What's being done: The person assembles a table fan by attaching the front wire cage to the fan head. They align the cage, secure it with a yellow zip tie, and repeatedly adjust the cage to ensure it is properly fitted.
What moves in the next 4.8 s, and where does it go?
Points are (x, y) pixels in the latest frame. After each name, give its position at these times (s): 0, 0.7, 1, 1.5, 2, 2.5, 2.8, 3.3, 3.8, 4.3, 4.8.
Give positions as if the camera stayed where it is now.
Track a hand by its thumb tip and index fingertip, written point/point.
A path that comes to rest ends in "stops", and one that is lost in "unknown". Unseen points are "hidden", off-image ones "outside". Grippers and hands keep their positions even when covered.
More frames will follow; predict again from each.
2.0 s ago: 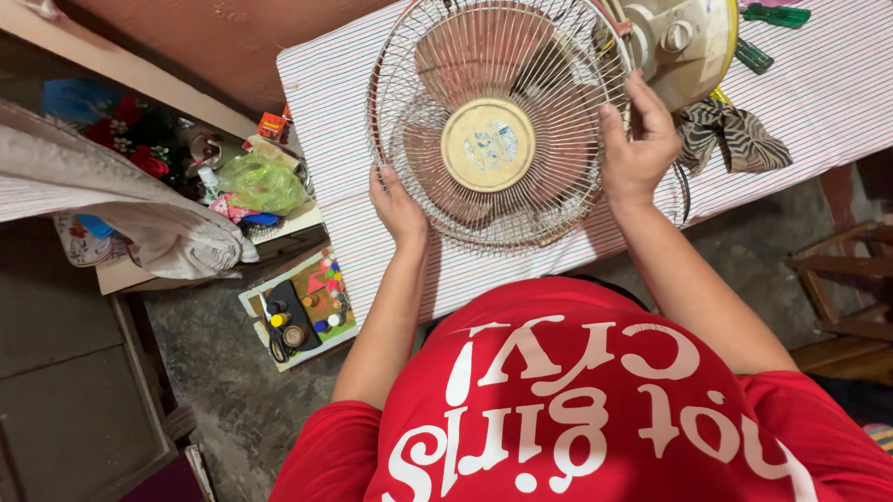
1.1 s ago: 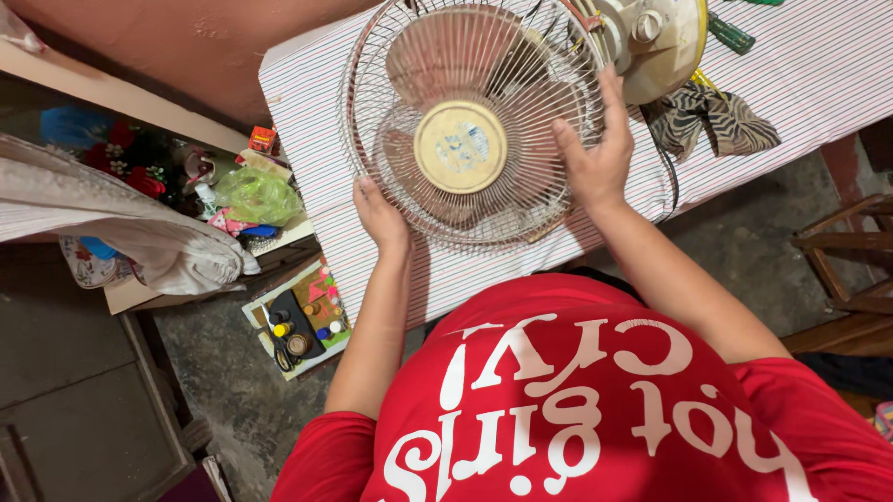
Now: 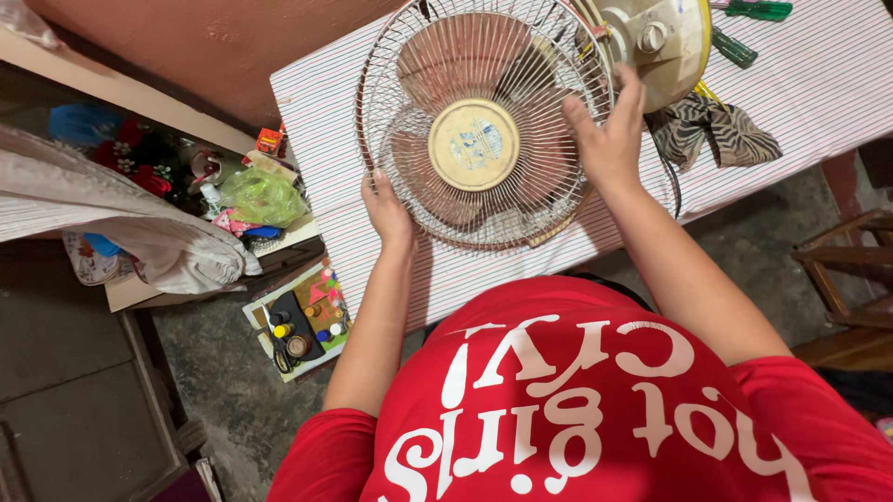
left hand: (378, 174)/(372, 170) (379, 171)/(374, 165) (378, 171)/(376, 167) (379, 168)/(356, 174) (369, 167)/(382, 155) (375, 165)/(382, 156) (375, 161)/(385, 158) (372, 161)/(380, 153) (374, 160)/(379, 154) (369, 147)/(373, 138) (356, 96)/(365, 103)
right hand: (571, 100)/(616, 69) (570, 70)/(611, 42) (571, 70)/(611, 44) (581, 66)/(612, 41) (581, 65)/(607, 43) (585, 66)/(613, 40) (585, 65)/(610, 40) (585, 63)/(611, 39) (587, 62)/(615, 38) stops

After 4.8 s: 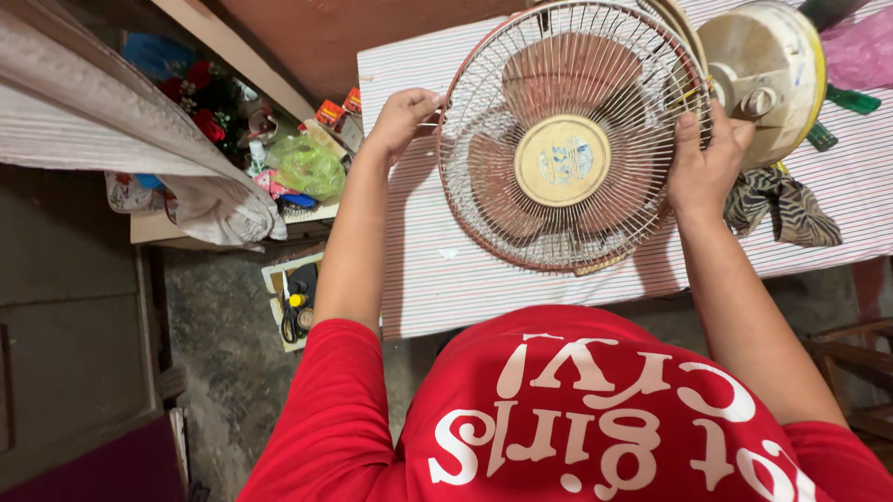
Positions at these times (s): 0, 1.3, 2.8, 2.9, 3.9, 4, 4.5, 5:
front wire fan cage: (572, 139) (571, 141) (574, 150) (574, 151) (600, 176) (600, 176) (600, 176) (572, 203)
left hand: (441, 97)/(446, 105) (487, 38)/(489, 46) (535, 12)/(524, 17) (547, 15)/(531, 16) (506, 47)/(487, 23) (479, 80)/(470, 53) (463, 242)/(471, 239) (476, 236)/(483, 228)
right hand: (682, 114)/(717, 101) (682, 117)/(718, 101) (677, 119)/(730, 100) (689, 120)/(742, 104) (712, 242)/(732, 231) (708, 241)/(728, 230) (661, 210)/(663, 194) (638, 192)/(644, 167)

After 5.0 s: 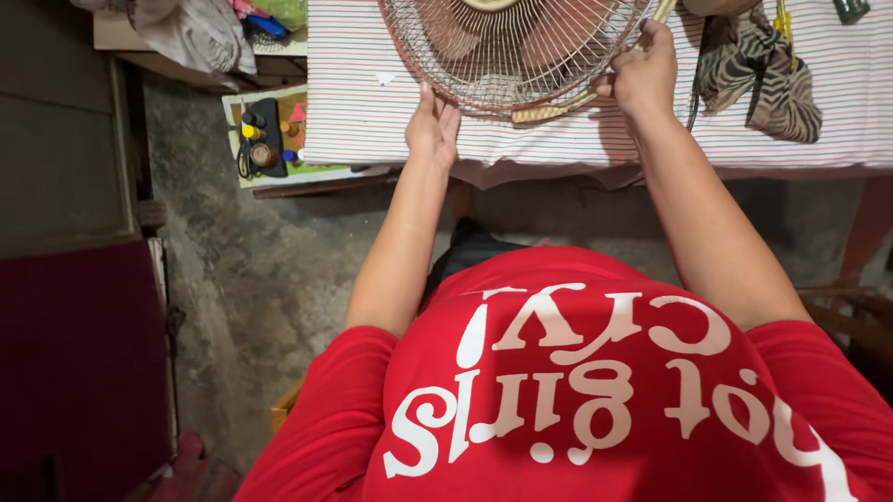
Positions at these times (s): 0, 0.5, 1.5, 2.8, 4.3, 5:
front wire fan cage: (509, 35) (507, 47) (513, 49) (516, 35) outside outside
cream table fan with pink blades: (551, 35) (551, 35) (551, 35) (551, 35) (551, 35) outside
left hand: (425, 90)/(438, 84) (426, 92)/(435, 84) (434, 94)/(439, 83) (430, 93)/(440, 85) (639, 90)/(655, 67) outside
right hand: (620, 56)/(639, 22) (618, 66)/(635, 29) (624, 64)/(631, 41) (631, 61)/(648, 41) (701, 39)/(719, 33) outside

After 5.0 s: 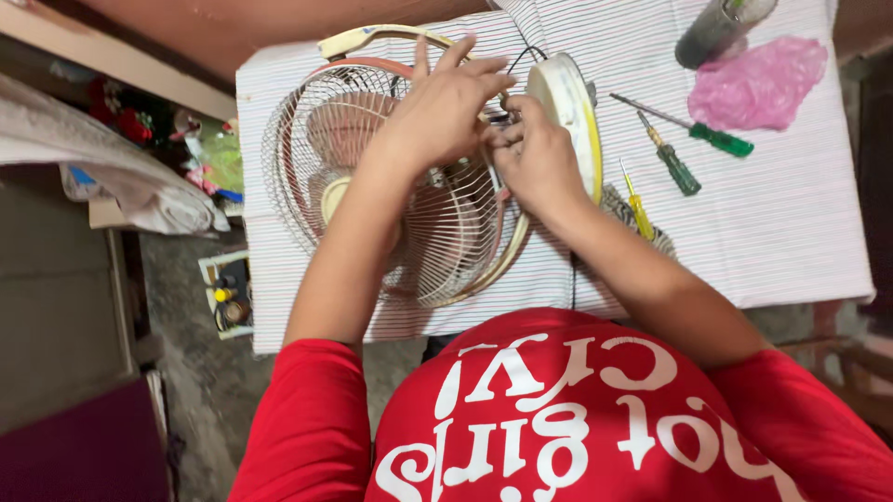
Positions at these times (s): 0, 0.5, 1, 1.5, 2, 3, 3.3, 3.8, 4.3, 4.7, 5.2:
front wire fan cage: (377, 188) (385, 172) (388, 146) (414, 129) (419, 107) (394, 110) (397, 124) (400, 142) (390, 197) (385, 209) (392, 207)
cream table fan with pink blades: (453, 167) (457, 177) (466, 166) (463, 160) (464, 154) (468, 150) (462, 153) (463, 149) (467, 158) (470, 160) (478, 162)
small metal screw: hidden hidden hidden hidden hidden hidden hidden hidden (562, 132) (532, 127) (522, 99)
left hand: (492, 132)/(514, 71) (489, 135)/(489, 115) (508, 116)/(494, 104) (512, 114)/(500, 103) (508, 104)/(503, 89) (510, 108)/(501, 99) (513, 110)/(499, 96) (519, 100)/(510, 79) (413, 55)/(439, 51) (462, 85)/(476, 81) (494, 96)/(500, 84)
right hand: (498, 143)/(509, 106) (504, 144)/(528, 121) (558, 110)/(572, 76) (609, 67)/(607, 58) (589, 69)/(582, 64) (541, 63)/(536, 72) (544, 100)/(543, 98) outside (570, 132)/(572, 124) (540, 126)/(543, 108) (530, 105)/(536, 90)

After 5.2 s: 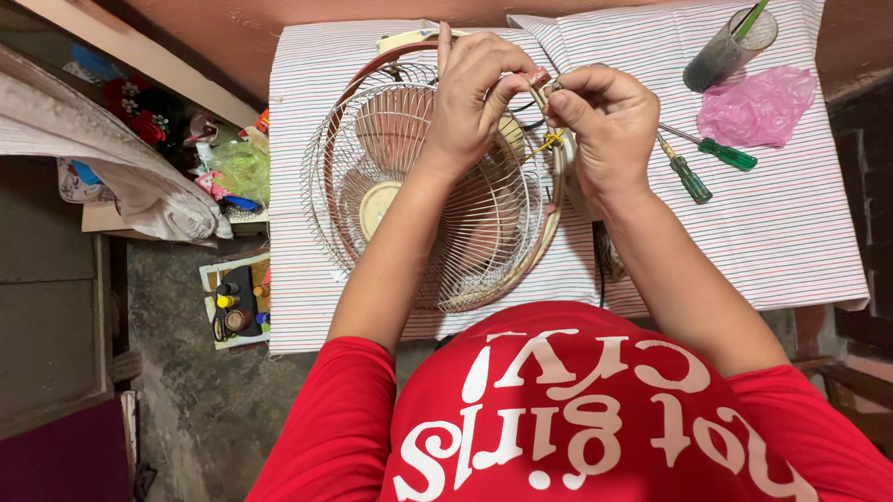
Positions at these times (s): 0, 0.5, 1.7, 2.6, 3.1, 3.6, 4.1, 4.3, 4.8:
small metal screw: (550, 89) (567, 81) (571, 131) (551, 129) (551, 129) (549, 140) (547, 146) (549, 145) (551, 135)
left hand: (530, 79)/(530, 74) (540, 108)/(536, 95) (542, 146)/(539, 128) stops
right hand: (557, 95)/(563, 82) (575, 91)/(583, 79) (584, 128)/(588, 119) (557, 121)/(555, 128) (561, 119)/(553, 125) (554, 131)/(548, 132) (550, 138)/(544, 132) (551, 137)/(542, 138) (557, 128)/(553, 121)

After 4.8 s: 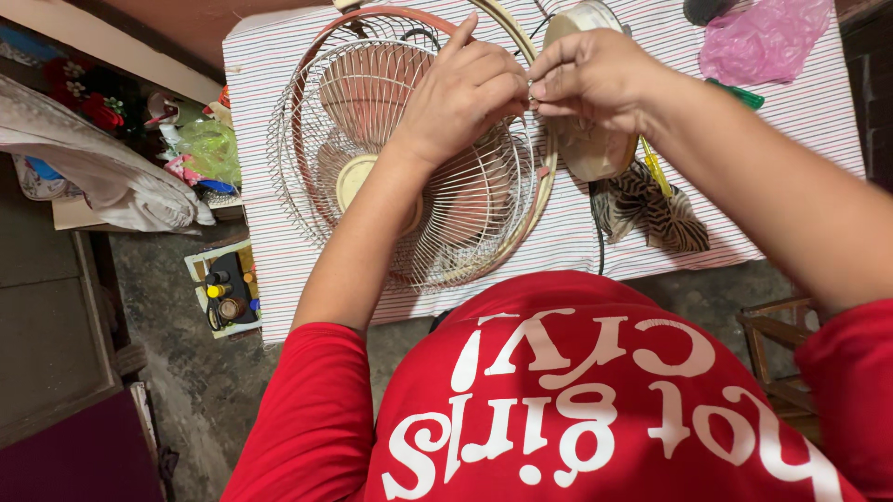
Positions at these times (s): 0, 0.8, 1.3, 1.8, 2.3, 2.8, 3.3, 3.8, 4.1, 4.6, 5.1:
small metal screw: (532, 92) (533, 99) (533, 96) (546, 97) (560, 99) (573, 100) (556, 63) (540, 84) (539, 84) (546, 91) (543, 94)
left hand: (521, 109)/(517, 92) (515, 101)/(525, 75) (530, 106)/(529, 57) (540, 80)/(514, 64) (539, 84)/(521, 57) (539, 106)/(535, 59) (534, 99)/(541, 46) (539, 104)/(542, 34) (540, 106)/(544, 33) (537, 104)/(546, 35) (540, 110)/(544, 51)
right hand: (537, 84)/(532, 76) (544, 102)/(554, 83) (559, 82)/(538, 86) (555, 67)/(535, 75) (572, 89)/(544, 63) (590, 84)/(605, 80) (566, 59)/(574, 45) (552, 76)/(596, 78) (557, 83)/(589, 65) (580, 93)/(592, 80) (606, 81)/(601, 72)

